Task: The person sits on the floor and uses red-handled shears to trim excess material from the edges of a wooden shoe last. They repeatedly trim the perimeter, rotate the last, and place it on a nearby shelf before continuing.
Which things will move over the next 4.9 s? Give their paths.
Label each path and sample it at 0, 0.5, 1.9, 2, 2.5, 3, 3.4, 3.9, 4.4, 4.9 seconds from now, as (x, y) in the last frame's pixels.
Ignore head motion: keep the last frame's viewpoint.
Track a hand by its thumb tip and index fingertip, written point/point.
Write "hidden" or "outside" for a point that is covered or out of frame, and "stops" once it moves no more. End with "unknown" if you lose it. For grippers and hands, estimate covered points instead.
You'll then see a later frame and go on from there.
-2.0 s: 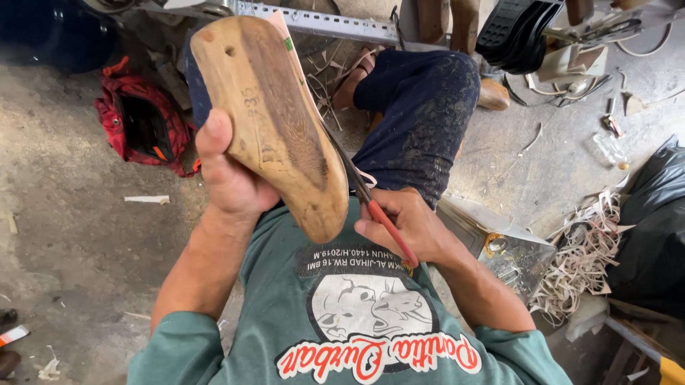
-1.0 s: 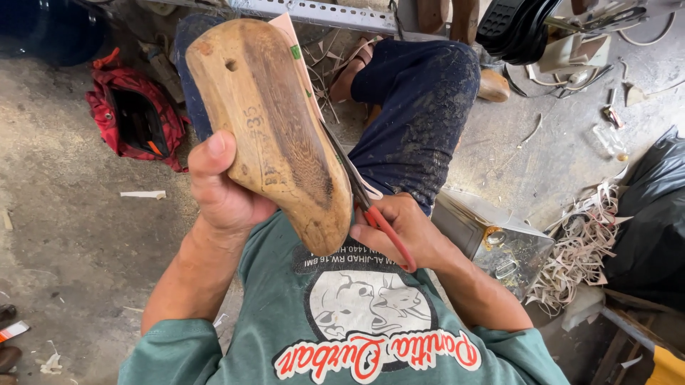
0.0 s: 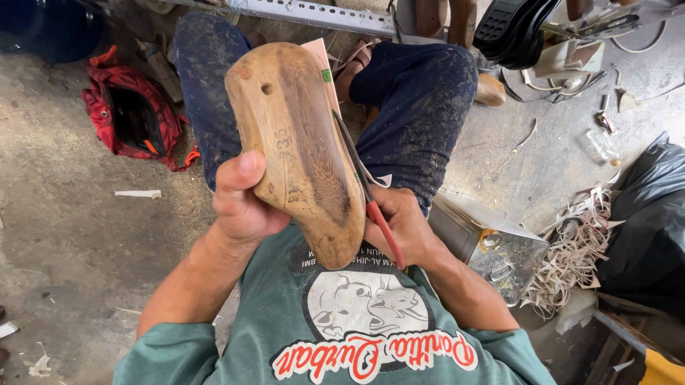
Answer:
wooden shoe last with pale insole: (298, 150) (302, 157) (328, 172) (320, 171) (261, 126) (268, 103) (293, 129) (309, 189) (309, 186) (306, 191)
red-handled shears: (367, 195) (367, 188) (367, 148) (377, 135) (407, 136) (398, 136) (366, 171) (362, 175) (361, 175) (367, 179)
left hand: (258, 164)/(300, 122) (269, 175)/(309, 130) (302, 177)/(329, 125) (285, 165)/(315, 124) (223, 94)/(286, 81) (231, 76)/(291, 56) (221, 110)/(271, 51) (276, 192)/(326, 117) (274, 198)/(329, 120) (262, 223)/(332, 118)
right hand: (351, 219)/(370, 227) (350, 206)/(369, 214) (351, 169)/(367, 174) (359, 158)/(374, 168) (391, 157)/(414, 156) (373, 164)/(376, 158) (314, 223)/(320, 182) (353, 206)/(342, 190) (351, 204)/(350, 195) (349, 219)/(362, 176)

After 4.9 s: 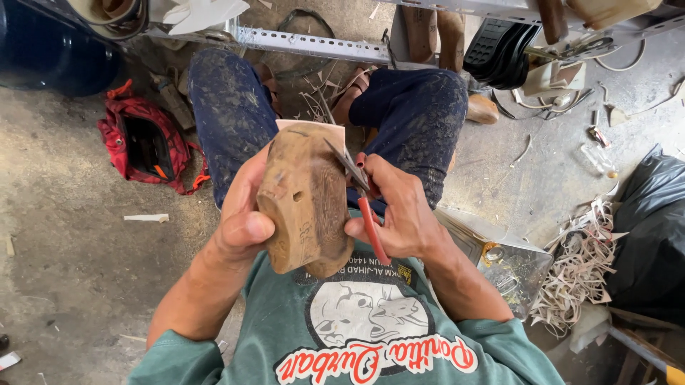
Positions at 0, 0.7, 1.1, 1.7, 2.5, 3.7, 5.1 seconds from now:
wooden shoe last with pale insole: (306, 198) (310, 213) (313, 222) (316, 228) (312, 244) (243, 84) (231, 109)
red-handled shears: (363, 190) (369, 199) (374, 201) (381, 208) (394, 224) (354, 160) (349, 170)
left hand: (268, 225)/(328, 135) (278, 265)/(338, 170) (285, 270)/(340, 178) (296, 276)/(340, 194) (302, 296)/(340, 211) (208, 108)/(268, 66) (219, 161)/(247, 98)
right hand: (348, 226)/(359, 188) (349, 240)/(384, 212) (358, 246)/(395, 212) (368, 250)/(408, 219) (385, 260)/(410, 230) (337, 191)/(355, 168) (330, 198)/(359, 186)

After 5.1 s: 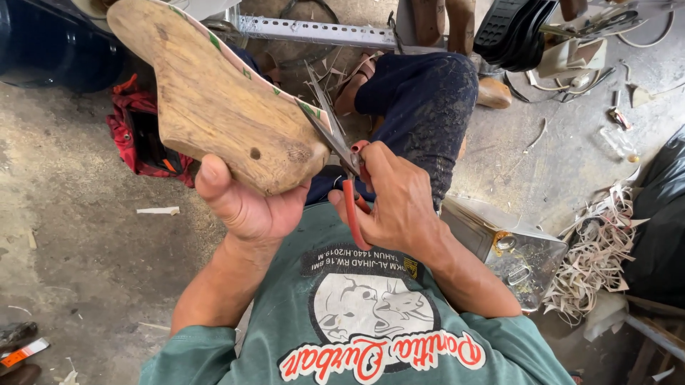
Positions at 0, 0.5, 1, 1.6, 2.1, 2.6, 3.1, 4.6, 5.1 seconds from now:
wooden shoe last with pale insole: (223, 102) (233, 99) (231, 101) (244, 98) (249, 102) (252, 104) (255, 107) (270, 123) (281, 127)
red-handled shears: (349, 163) (356, 172) (357, 170) (360, 179) (357, 184) (354, 186) (355, 192) (356, 197) (358, 197)
left hand: (211, 157)/(240, 90) (227, 151)/(255, 106) (234, 145)/(267, 104) (257, 160)/(269, 102) (265, 160)/(270, 87) (269, 172)/(281, 102) (270, 180)/(281, 99) (261, 129)/(275, 77) (270, 134)/(288, 83)
right hand: (329, 192)/(359, 179) (339, 211)/(347, 201) (336, 198)/(350, 186) (344, 209)/(355, 205) (346, 216)/(356, 210) (341, 218)/(353, 215) (351, 223)/(361, 224) (351, 222)/(363, 231) (348, 217)/(363, 229)

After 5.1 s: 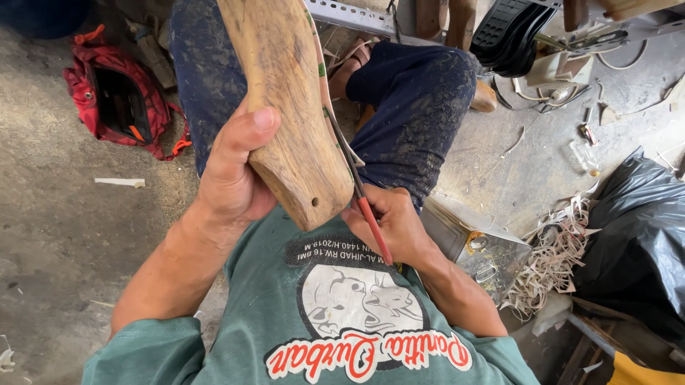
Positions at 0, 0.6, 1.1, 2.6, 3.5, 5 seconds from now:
wooden shoe last with pale insole: (291, 107) (298, 112) (304, 115) (324, 127) (327, 138) (326, 137)
red-handled shears: (359, 190) (361, 190) (368, 197) (367, 155) (374, 161) (379, 157)
left hand: (281, 114)/(302, 59) (288, 125)/(308, 71) (293, 133)/(319, 97) (313, 151)/(341, 122) (314, 153)/(341, 128) (324, 169)/(336, 120)
right hand: (347, 210)/(360, 223) (344, 206)/(362, 219) (342, 197)/(360, 208) (348, 191)/(362, 190) (355, 180)/(372, 193) (359, 175)/(370, 186)

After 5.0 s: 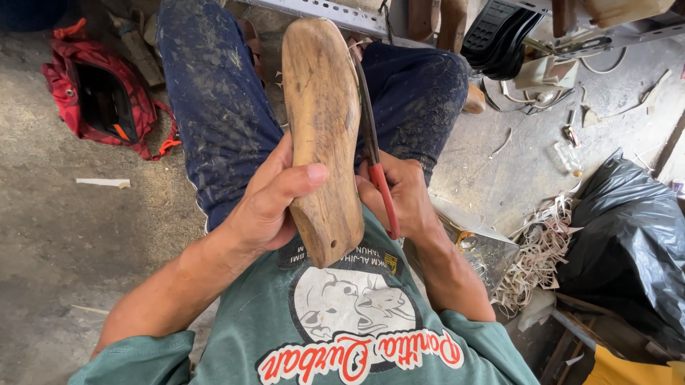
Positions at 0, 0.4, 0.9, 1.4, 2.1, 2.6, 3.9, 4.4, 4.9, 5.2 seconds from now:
wooden shoe last with pale insole: (322, 139) (316, 139) (299, 71) (279, 78) (287, 79) (313, 106) (154, 100) (167, 126) (172, 130) (167, 131)
red-handled shears: (375, 158) (377, 157) (400, 146) (401, 142) (404, 143) (400, 144) (370, 171) (343, 175) (344, 178) (344, 183)
left hand: (321, 172)/(332, 121) (314, 172)/(327, 117) (250, 89)/(299, 39) (211, 40)/(298, 44) (205, 47)/(275, 12) (303, 111)/(318, 68) (243, 134)/(222, 77) (230, 154)/(240, 97) (228, 160)/(244, 105) (227, 161)/(240, 108)
right hand: (354, 177)/(365, 188) (358, 174)/(370, 187) (351, 173)/(348, 143) (383, 154)/(408, 165) (384, 160)/(403, 158) (371, 165)/(375, 148) (346, 211)/(359, 168) (307, 225)/(346, 182) (308, 215)/(352, 194) (315, 218)/(354, 195)

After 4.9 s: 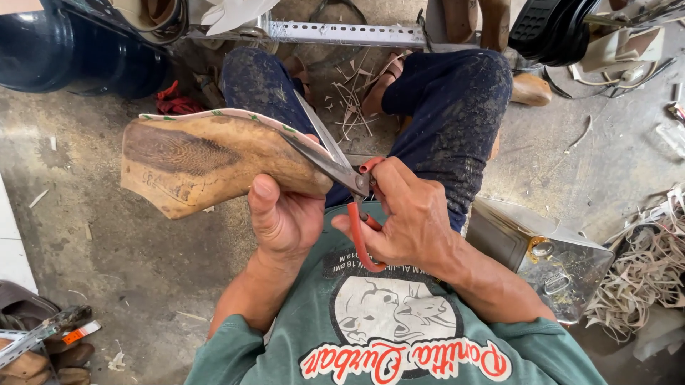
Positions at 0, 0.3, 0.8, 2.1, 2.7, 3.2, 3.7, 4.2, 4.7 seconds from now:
wooden shoe last with pale insole: (223, 158) (220, 159) (204, 160) (335, 149) outside outside outside hidden hidden
red-handled shears: (360, 185) (361, 189) (374, 199) (483, 131) (461, 131) (473, 136) (448, 140) (434, 132) (450, 134)
left hand: (264, 178)/(275, 131) (264, 179)/(273, 134) (271, 186)/(258, 141) (335, 143)/(331, 95) outside outside outside outside unknown
right hand: (328, 220)/(371, 199) (336, 223)/(373, 200) (357, 229)/(386, 212) (449, 144)/(456, 156) (440, 142)/(460, 165) (451, 145)/(469, 169) (422, 162)/(438, 170) (399, 160)/(406, 158) (412, 155)/(416, 156)

